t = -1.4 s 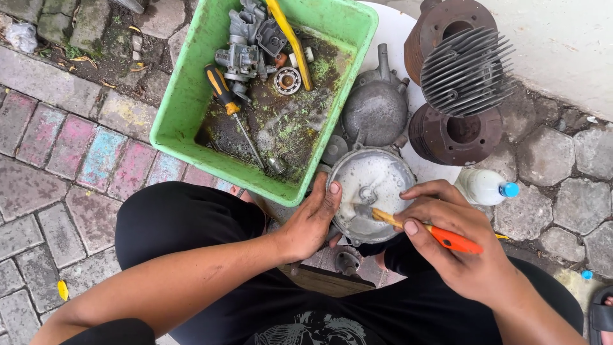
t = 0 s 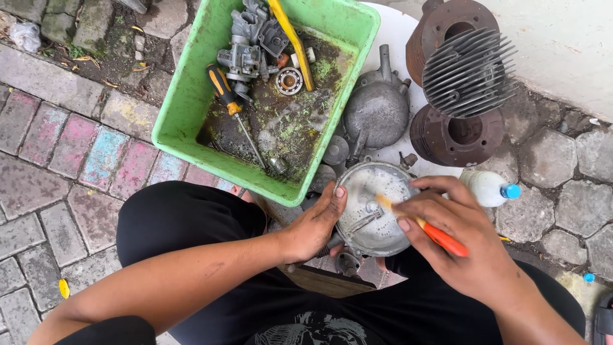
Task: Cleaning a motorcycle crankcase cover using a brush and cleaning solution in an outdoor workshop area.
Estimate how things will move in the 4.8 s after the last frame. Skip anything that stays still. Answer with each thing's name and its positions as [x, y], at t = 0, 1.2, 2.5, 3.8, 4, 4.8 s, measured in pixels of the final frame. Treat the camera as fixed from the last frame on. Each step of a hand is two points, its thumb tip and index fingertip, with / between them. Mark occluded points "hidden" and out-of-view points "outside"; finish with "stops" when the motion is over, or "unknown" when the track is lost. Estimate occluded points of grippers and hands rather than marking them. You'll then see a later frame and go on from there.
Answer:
round silver crankcase cover: [374, 207] [363, 178] [374, 198] [374, 204] [373, 203] [361, 176]
left hand: [338, 191]/[337, 181] [328, 176]/[312, 159] [341, 193]/[326, 171] [341, 197]/[327, 179] [339, 195]/[326, 179] [328, 174]/[309, 158]

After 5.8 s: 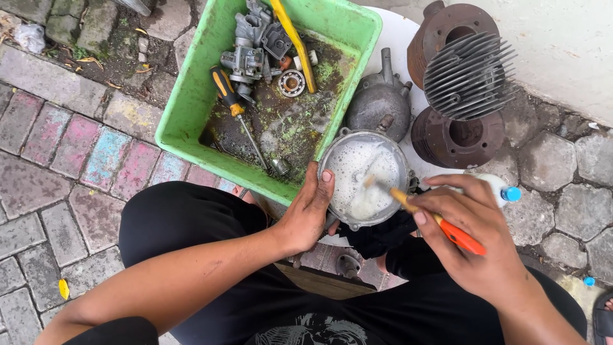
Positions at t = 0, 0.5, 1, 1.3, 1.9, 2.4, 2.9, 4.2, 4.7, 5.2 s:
round silver crankcase cover: [364, 178] [365, 178] [364, 181] [371, 194] [374, 204] [376, 207] [374, 204] [373, 201] [370, 195] [362, 179]
orange-handled paintbrush: [427, 214] [431, 205] [433, 207] [428, 205] [420, 207] [409, 229] [407, 233] [413, 210] [424, 211] [427, 226]
left hand: [330, 174]/[312, 160] [330, 174]/[313, 159] [330, 176]/[316, 161] [334, 186]/[322, 170] [343, 192]/[329, 179] [341, 195]/[330, 179] [338, 192]/[329, 179] [341, 191]/[326, 176] [339, 185]/[323, 172] [327, 175]/[311, 166]
right hand: [419, 216]/[411, 213] [422, 209]/[417, 203] [424, 209]/[417, 201] [419, 207]/[412, 195] [409, 215]/[402, 203] [398, 232]/[387, 213] [395, 239]/[385, 221] [397, 220]/[395, 206] [412, 207]/[412, 205] [412, 221]/[408, 213]

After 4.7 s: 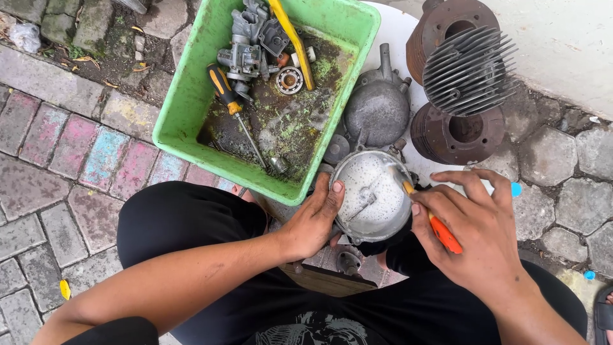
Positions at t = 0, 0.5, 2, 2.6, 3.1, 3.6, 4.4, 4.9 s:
round silver crankcase cover: [371, 195] [362, 179] stops
orange-handled paintbrush: [425, 211] [429, 226] [431, 221] [433, 221] [438, 204] [435, 213] stops
left hand: [339, 185]/[323, 171] [327, 175]/[311, 165] [329, 177]/[310, 160] [329, 177]/[314, 166] [326, 175]/[312, 157] [327, 176]/[309, 159] [327, 175]/[310, 159] [327, 175]/[315, 158]
right hand: [413, 207]/[413, 205] [413, 222]/[409, 213] [419, 216]/[411, 211] [421, 213]/[413, 206] [426, 209]/[416, 199] stops

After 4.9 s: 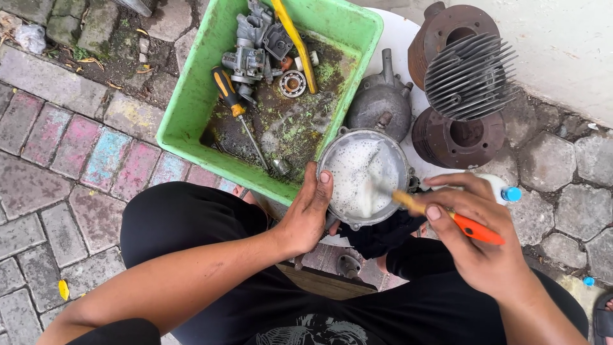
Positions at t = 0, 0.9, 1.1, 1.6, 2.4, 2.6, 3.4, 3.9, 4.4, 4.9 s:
round silver crankcase cover: [364, 177] [375, 201] [375, 201] [374, 203] [377, 205] [370, 188] [361, 173] stops
orange-handled paintbrush: [439, 213] [423, 206] [419, 208] [419, 221] [431, 216] [428, 223] [440, 212] [440, 201] [440, 211] [439, 202]
left hand: [331, 175]/[319, 160] [341, 193]/[326, 175] [341, 193]/[326, 176] [340, 194]/[326, 176] [346, 194]/[329, 178] [340, 183]/[329, 171] [324, 170]/[340, 191] [330, 175]/[310, 161] stops
right hand: [428, 210]/[416, 204] [412, 221]/[403, 206] [409, 221]/[399, 206] [406, 222]/[397, 211] [423, 208]/[423, 211] [417, 217]/[419, 216] [429, 205]/[416, 198] [431, 204]/[415, 200] [429, 206]/[417, 197] [431, 201]/[416, 200]

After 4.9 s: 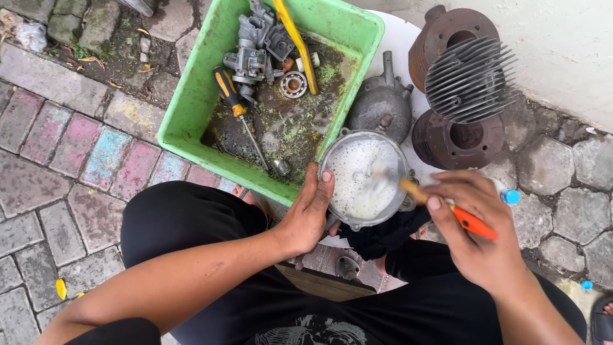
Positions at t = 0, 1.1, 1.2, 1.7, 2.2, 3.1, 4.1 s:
round silver crankcase cover: [364, 178] [365, 182] [364, 180] [366, 180] [368, 185] [371, 193] [363, 141]
orange-handled paintbrush: [440, 204] [438, 200] [440, 218] [441, 199] [424, 221] [417, 203] [419, 120]
left hand: [330, 176]/[313, 161] [333, 178]/[316, 162] [332, 178]/[315, 163] [331, 175]/[312, 161] [334, 180]/[319, 164] [335, 187]/[319, 170] [347, 153]/[332, 145]
right hand: [431, 203]/[416, 201] [429, 205]/[418, 200] [428, 208]/[416, 210] [431, 203]/[419, 197] [419, 216]/[402, 207] [409, 210]/[398, 193] [408, 119]/[409, 120]

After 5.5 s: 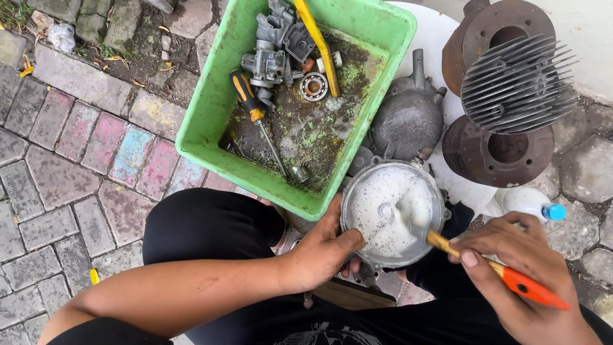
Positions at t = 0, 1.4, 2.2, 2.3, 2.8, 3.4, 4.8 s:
orange-handled paintbrush: [484, 264] [486, 271] [477, 255] [484, 267] [489, 256] [496, 265] [483, 276]
right hand: [463, 251]/[453, 244] [462, 259]/[449, 248] [462, 257]/[449, 241] [466, 259]/[452, 247] [473, 255]/[455, 242] [478, 254]/[461, 245] [460, 262]/[455, 262]

